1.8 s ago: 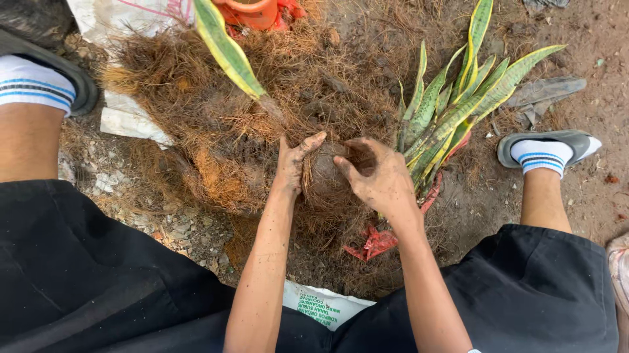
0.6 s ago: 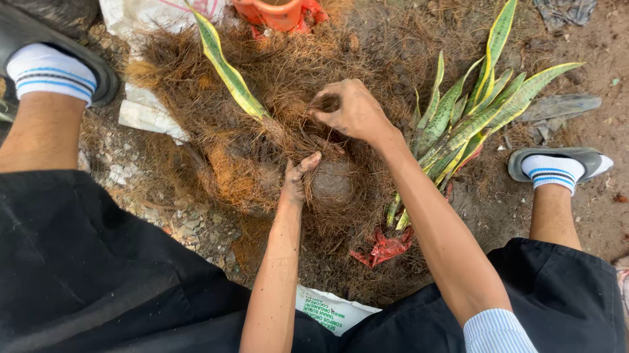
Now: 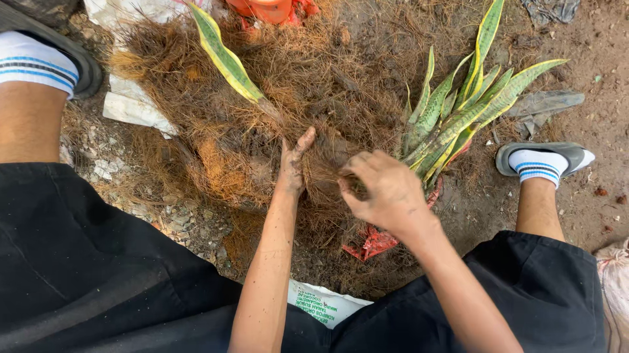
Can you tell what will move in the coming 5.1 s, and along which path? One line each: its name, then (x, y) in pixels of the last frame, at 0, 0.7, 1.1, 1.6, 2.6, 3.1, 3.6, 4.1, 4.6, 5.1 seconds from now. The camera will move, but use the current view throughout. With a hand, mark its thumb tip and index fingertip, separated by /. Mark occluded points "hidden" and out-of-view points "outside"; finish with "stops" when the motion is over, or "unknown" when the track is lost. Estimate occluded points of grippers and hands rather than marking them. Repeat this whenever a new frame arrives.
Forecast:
tuft of light brown coconut fiber: hidden hidden hidden hidden (305, 94) (314, 141) (320, 146) (318, 145) (321, 145) (327, 152)
left hand: (311, 136)/(285, 137) (310, 142)/(283, 139) (319, 165)/(296, 133) (302, 152)/(282, 144) (311, 152)/(283, 145) (290, 149)/(282, 144) (309, 147)/(281, 139) (298, 146)/(283, 139) (305, 155)/(282, 138) (322, 164)/(305, 119)
right hand: (346, 183)/(347, 171) (339, 166)/(340, 168) (331, 168)/(334, 165) (344, 98)/(338, 98) (335, 137)/(343, 128) (333, 172)/(342, 179) (334, 179)/(345, 155) (352, 155)/(355, 147) (331, 167)/(339, 173) (344, 162)/(360, 153)

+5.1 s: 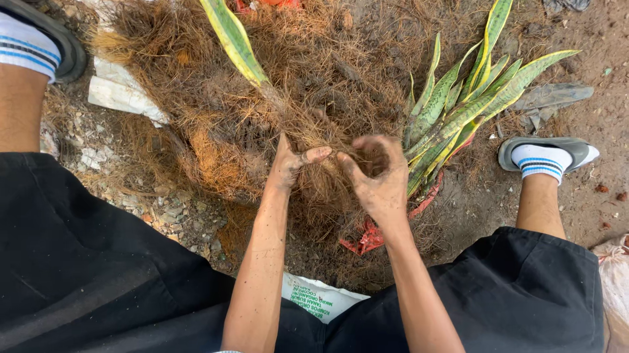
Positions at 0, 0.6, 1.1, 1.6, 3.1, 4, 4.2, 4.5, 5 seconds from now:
snake plant with fiber-wrapped soil ball: (320, 175) (334, 152) (373, 131) (336, 161) (357, 146) (346, 149) (353, 147) (355, 130) (339, 160)
left hand: (319, 160)/(302, 112) (353, 172)/(337, 121) (374, 149)/(358, 101) (326, 129)/(289, 114) (348, 145)/(329, 119) (365, 149)/(336, 122) (374, 160)/(348, 117) (373, 128)/(344, 114) (342, 136)/(311, 107)
right hand: (343, 157)/(359, 148) (325, 201)/(352, 128) (344, 163)/(400, 120) (382, 169)/(393, 111) (345, 177)/(367, 127) (338, 189)/(362, 125) (342, 188)/(363, 125) (348, 154)/(393, 111) (365, 165)/(376, 120)

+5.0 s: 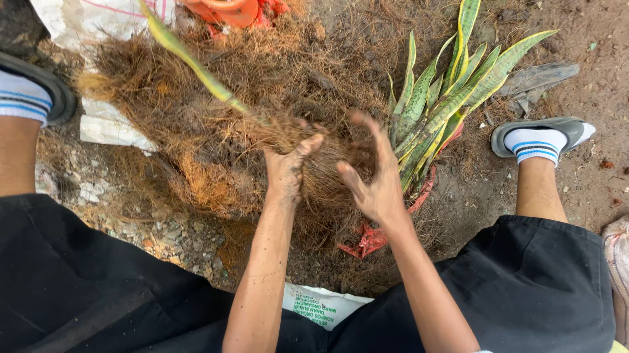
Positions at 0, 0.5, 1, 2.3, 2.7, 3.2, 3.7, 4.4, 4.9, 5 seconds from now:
snake plant with fiber-wrapped soil ball: (319, 165) (335, 155) (317, 164) (318, 159) (328, 154) (329, 162) (321, 165) stops
left hand: (316, 142)/(287, 117) (335, 147)/(322, 114) (311, 130)/(278, 127) (301, 126)/(252, 147) (316, 124)/(285, 128) (314, 131)/(280, 131) (296, 132)/(304, 135) (302, 135)/(310, 132) (299, 133)/(308, 132) (299, 131)/(308, 132)
right hand: (338, 168)/(347, 122) (317, 180)/(343, 123) (312, 190)/(324, 145) (326, 167)/(339, 123) (349, 157)/(357, 136) (362, 164)/(367, 147) (340, 161)/(342, 144) (429, 203)/(437, 193) (434, 198)/(439, 193) (440, 194)/(440, 193)

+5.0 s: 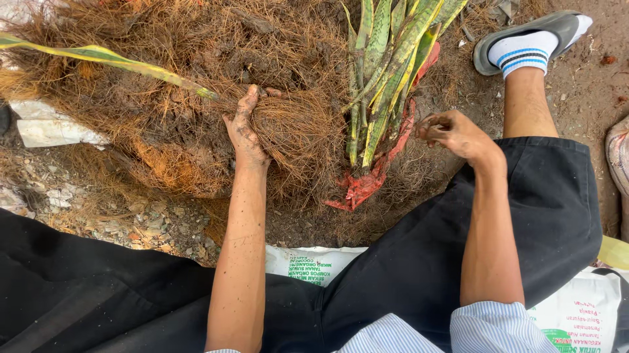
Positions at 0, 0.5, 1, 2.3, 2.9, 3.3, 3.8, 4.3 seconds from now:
snake plant with fiber-wrapped soil ball: (287, 129) (298, 127) (298, 129) (295, 135) (249, 105) (282, 108) (295, 141) (275, 122)
thin thread: hidden hidden hidden hidden (298, 142) (292, 150) (285, 159) (278, 168)
left hand: (248, 94)/(260, 93) (263, 96)/(240, 96) (269, 95)/(240, 104) (261, 112)/(247, 102) (196, 102)/(206, 92) (227, 84)/(234, 82) (299, 102)/(287, 106) (207, 101)/(204, 103)
right hand: (421, 135)/(423, 134) (430, 116)/(433, 113) (313, 183)/(305, 177) (288, 86)/(288, 81) (302, 164)/(303, 176) (323, 160)/(323, 167) (334, 115)/(340, 131) (282, 194)/(279, 206)

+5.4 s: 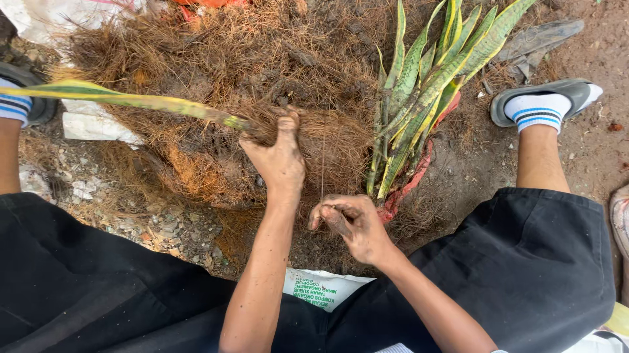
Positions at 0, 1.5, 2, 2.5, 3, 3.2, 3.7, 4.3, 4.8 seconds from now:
snake plant with fiber-wrapped soil ball: (322, 149) (313, 146) (334, 184) (325, 182) (325, 158) (324, 158) (322, 153) (310, 143) (314, 134)
left hand: (288, 114)/(259, 112) (268, 112)/(248, 109) (336, 141)/(322, 118) (343, 145)/(326, 135) (328, 132)/(306, 116) (319, 130)/(294, 114) (297, 121)/(279, 111) (263, 97)/(269, 106) (291, 102)/(286, 101)
right hand: (324, 212)/(318, 221) (320, 207)/(312, 203) (366, 189)/(363, 169) (355, 157)/(359, 163) (372, 154)/(365, 167) (364, 136)/(365, 140) (340, 133)/(336, 121) (335, 122)/(342, 111) (341, 123)/(345, 109)

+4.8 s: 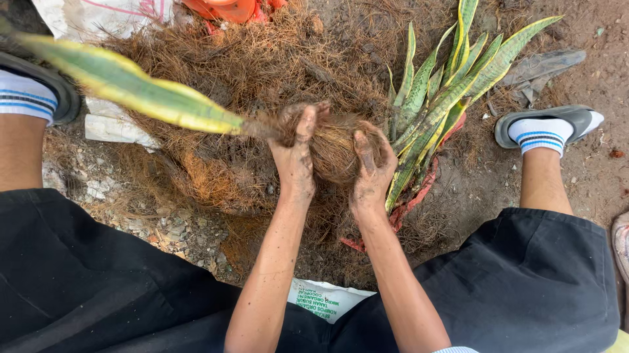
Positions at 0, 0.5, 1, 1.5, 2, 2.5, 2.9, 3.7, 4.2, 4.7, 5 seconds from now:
snake plant with fiber-wrapped soil ball: (330, 147) (329, 150) (329, 148) (333, 155) (326, 161) (321, 163) (323, 164) (328, 159) (332, 166) (331, 162) (333, 168)
left hand: (311, 117)/(305, 116) (304, 121)/(267, 110) (293, 107)/(303, 117) (309, 118)/(315, 122) (298, 114)/(296, 123) (274, 106)/(283, 122) (275, 110)/(288, 131) (271, 109)/(293, 132) (280, 113)/(288, 134) (288, 104)/(298, 128) (280, 108)/(293, 132)
right hand: (357, 138)/(359, 126) (366, 142)/(350, 122) (367, 144)/(358, 128) (370, 136)/(353, 129) (363, 132)/(337, 131) (361, 139)/(337, 135) (358, 167)/(362, 138) (373, 149)/(360, 137) (380, 155)/(368, 146) (374, 165)/(367, 148) (371, 162)/(363, 148)

